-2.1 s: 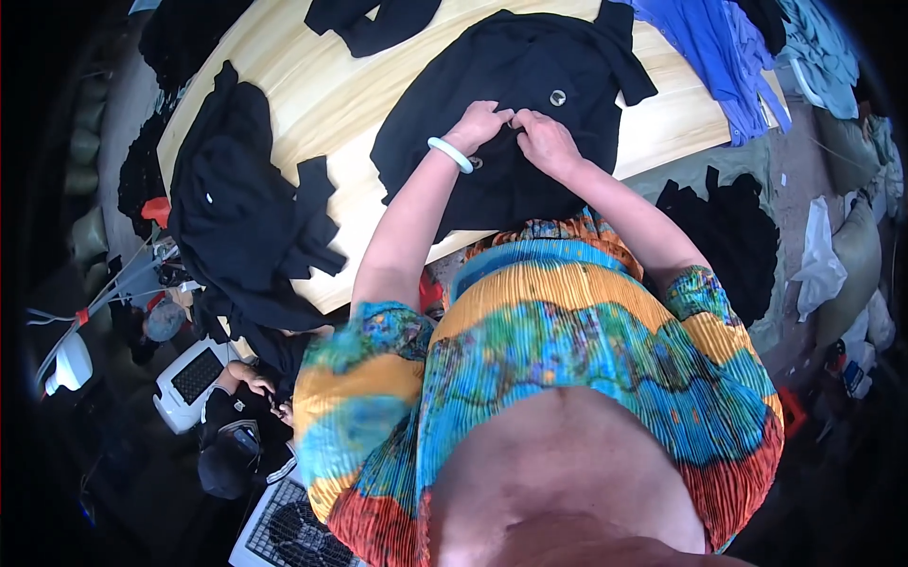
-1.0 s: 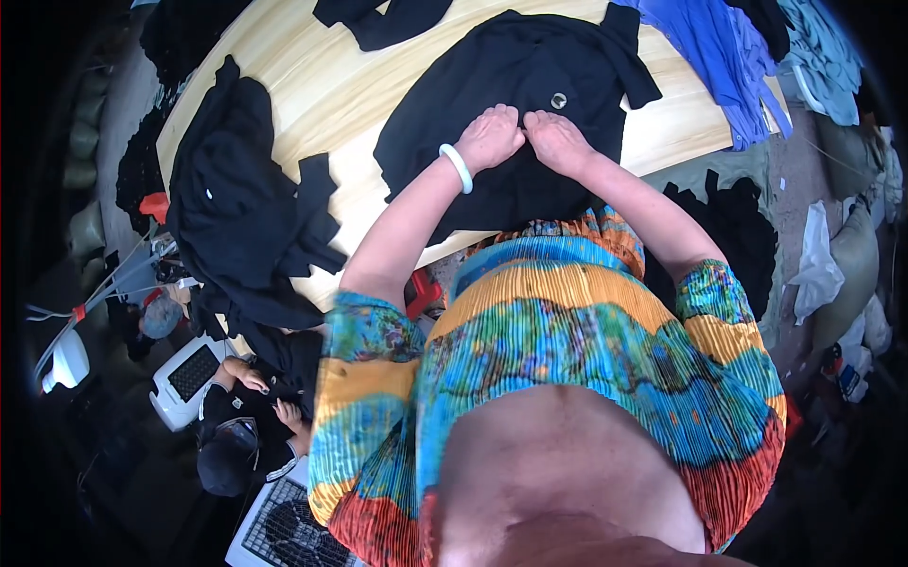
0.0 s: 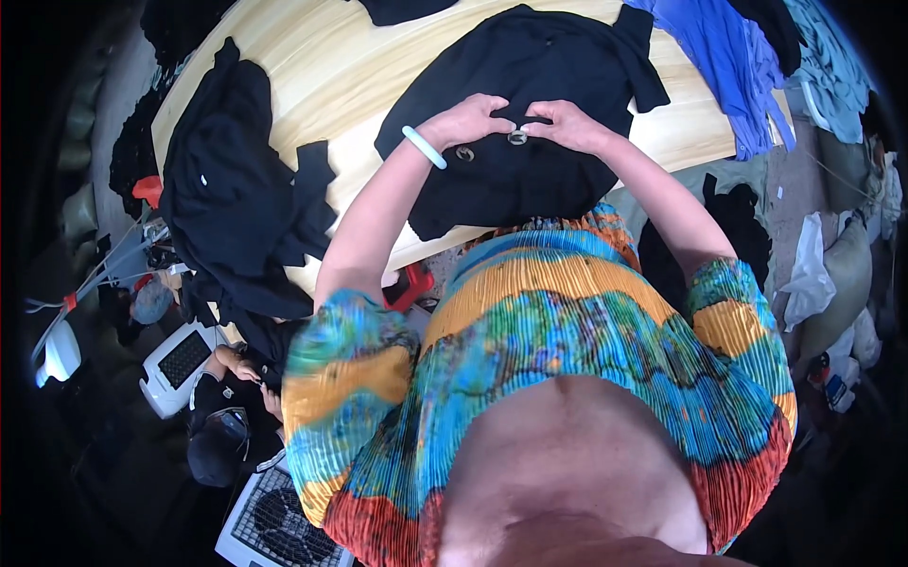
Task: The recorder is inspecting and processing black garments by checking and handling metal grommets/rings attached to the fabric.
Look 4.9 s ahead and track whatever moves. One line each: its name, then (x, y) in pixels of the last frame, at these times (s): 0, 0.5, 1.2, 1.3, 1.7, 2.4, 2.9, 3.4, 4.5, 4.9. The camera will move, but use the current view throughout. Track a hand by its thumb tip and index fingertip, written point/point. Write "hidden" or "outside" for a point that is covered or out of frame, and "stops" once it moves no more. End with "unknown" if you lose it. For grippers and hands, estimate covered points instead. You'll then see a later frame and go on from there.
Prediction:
black buttoned cardigan: (511, 118) (509, 119) (511, 122) (510, 122) (513, 119) (516, 117) (516, 120) (483, 116) hidden (701, 251)
left hand: (512, 127)/(504, 106) (556, 108)/(534, 82) (548, 119)/(533, 102) (547, 122)/(531, 104) (540, 116)/(531, 102) (528, 115)/(523, 85) (466, 149)/(429, 109) (392, 164)/(387, 139) (610, 81)/(599, 66) (571, 131)/(561, 117)
right hand: (528, 131)/(531, 127) (569, 130)/(564, 119) (562, 115)/(564, 105) (559, 113)/(562, 105) (559, 116)/(560, 113) (552, 124)/(548, 112) (575, 83)/(550, 91) (670, 136)/(628, 154) unknown

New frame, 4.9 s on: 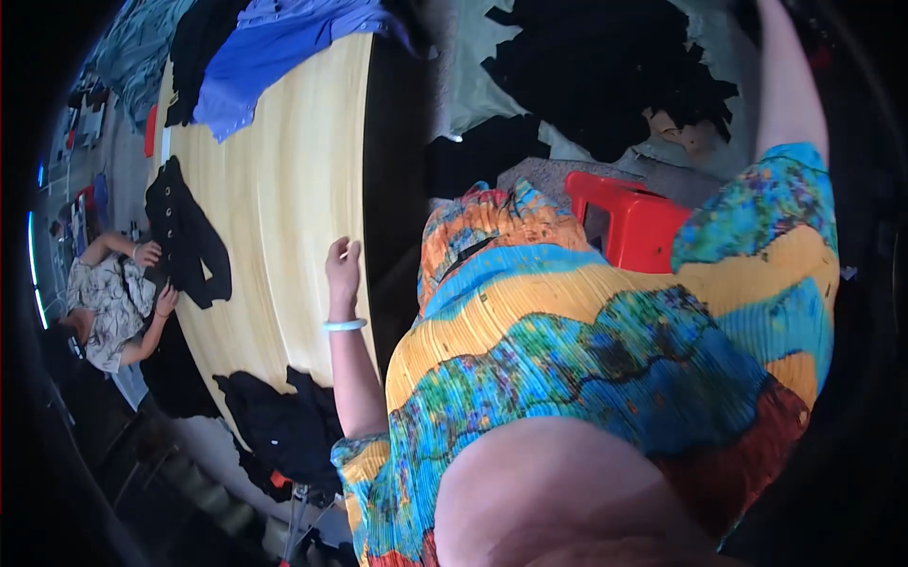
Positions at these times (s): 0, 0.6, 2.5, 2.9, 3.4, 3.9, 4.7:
black buttoned cardigan: (482, 150) (482, 150) (457, 121) (355, 134) (224, 362) (203, 334) (295, 241)
left hand: (355, 243)/(347, 240) (440, 211)/(437, 214) (446, 126)/(457, 127) (318, 129)/(341, 113) (157, 453)/(145, 443) (276, 416)/(266, 399) (327, 313)/(319, 332)
right hand: outside (522, 241)/(528, 229) (519, 206)/(537, 191) (480, 176)/(488, 125) (354, 159)/(342, 157) (148, 264)/(156, 240) (374, 246)/(348, 236)

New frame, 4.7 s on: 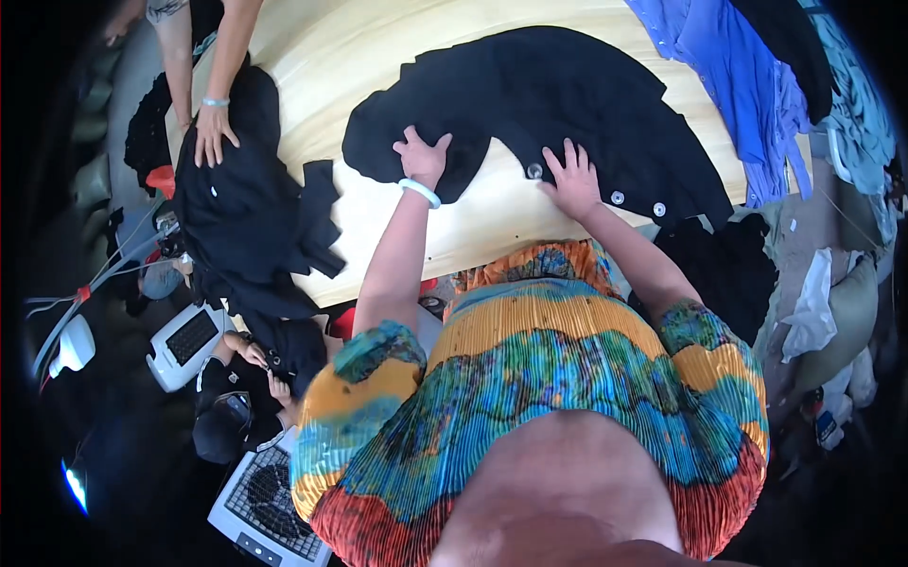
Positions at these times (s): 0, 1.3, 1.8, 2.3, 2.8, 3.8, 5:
black buttoned cardigan: (546, 99) (538, 129) (491, 162) (509, 145) (536, 136) (522, 132) (502, 162)
left hand: (445, 136)/(410, 128) (418, 181)/(461, 181) (339, 144)/(360, 145) (370, 157)/(375, 157) (427, 160)/(428, 167) (460, 200)/(453, 184) (433, 233)/(433, 206)
right hand: (548, 181)/(552, 151) (454, 185)/(446, 177) (551, 84)/(545, 84) (462, 178)/(464, 171) (439, 176)/(440, 167) (455, 198)/(453, 195) (432, 204)/(433, 207)

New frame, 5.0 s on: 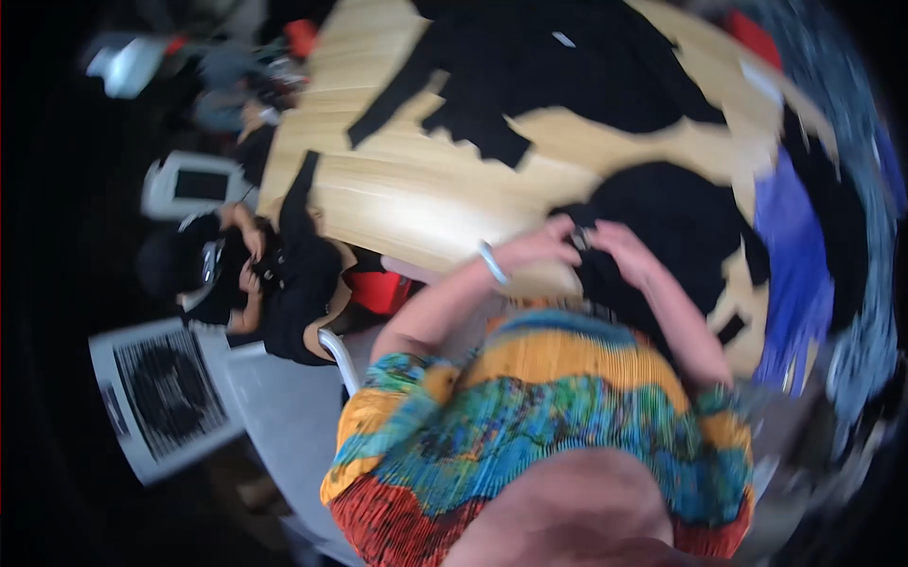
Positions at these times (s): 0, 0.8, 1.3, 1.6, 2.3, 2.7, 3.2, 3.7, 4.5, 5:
black buttoned cardigan: (664, 241) (641, 245) (628, 239) (639, 259) (639, 257) (632, 259) (636, 258) stops
left hand: (578, 258)/(587, 239) (543, 207)/(559, 194) (543, 224)/(571, 192) (501, 228)/(525, 199) (527, 244)/(526, 242) (563, 238)/(554, 223) (568, 243)/(555, 235) (570, 243)/(567, 238) (575, 256)/(573, 239) (574, 245)/(573, 235)
right hand: (588, 237)/(584, 240) (649, 263)/(647, 262) (641, 241)/(654, 230) (740, 263)/(737, 249) (599, 255)/(604, 247) (569, 278)/(570, 269) (580, 265)/(576, 257) (578, 261)/(581, 251) (583, 253)/(589, 253) (589, 254)/(588, 252)

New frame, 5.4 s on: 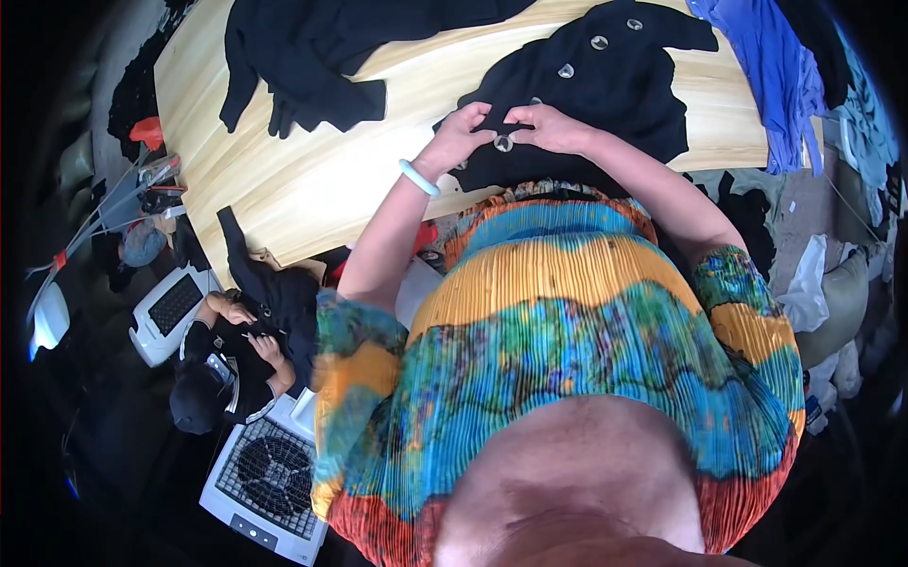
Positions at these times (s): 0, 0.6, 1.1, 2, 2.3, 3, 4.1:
left hand: (495, 136)/(494, 113) (528, 107)/(507, 94) (524, 96)/(516, 89) (529, 109)/(525, 92) (520, 109)/(519, 90) (548, 82)/(518, 61) (558, 105)/(540, 88)
right hand: (507, 140)/(503, 133) (550, 126)/(543, 121) (542, 112)/(541, 102) (547, 111)/(545, 106) (544, 113)/(534, 106) (570, 110)/(564, 105) (569, 96)/(574, 92)

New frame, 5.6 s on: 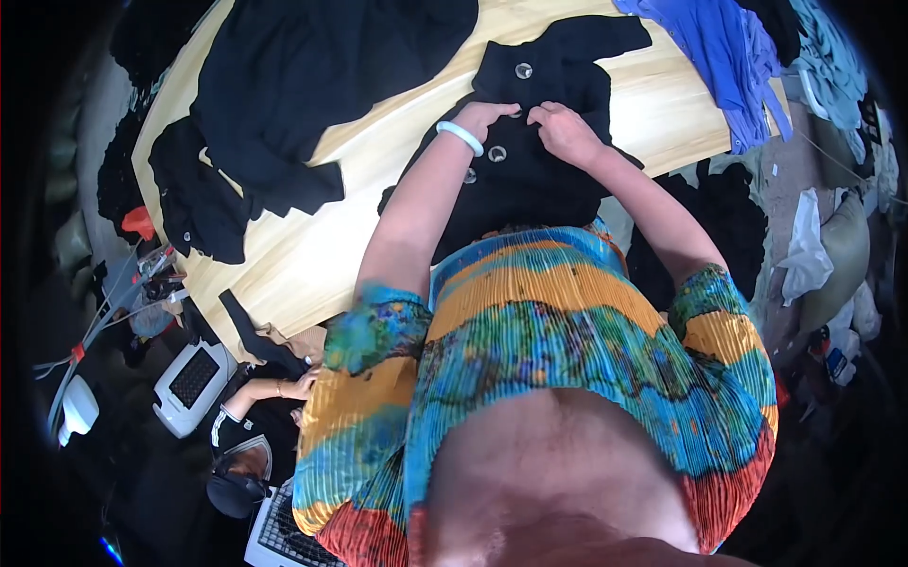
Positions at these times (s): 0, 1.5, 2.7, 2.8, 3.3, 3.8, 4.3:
black buttoned cardigan: (525, 139) (521, 143) (519, 151) (527, 149) (516, 150) (519, 153) (517, 158)
left hand: (518, 109)/(504, 114) (514, 127)/(504, 119) (515, 117)/(490, 111) (517, 114)/(507, 109) (525, 115)/(513, 107) (531, 132)/(515, 119) (521, 126)/(523, 107)
right hand: (545, 126)/(535, 121) (540, 126)/(539, 123) (551, 143)/(545, 137) (550, 131)/(542, 123) (538, 128)/(538, 119) stops

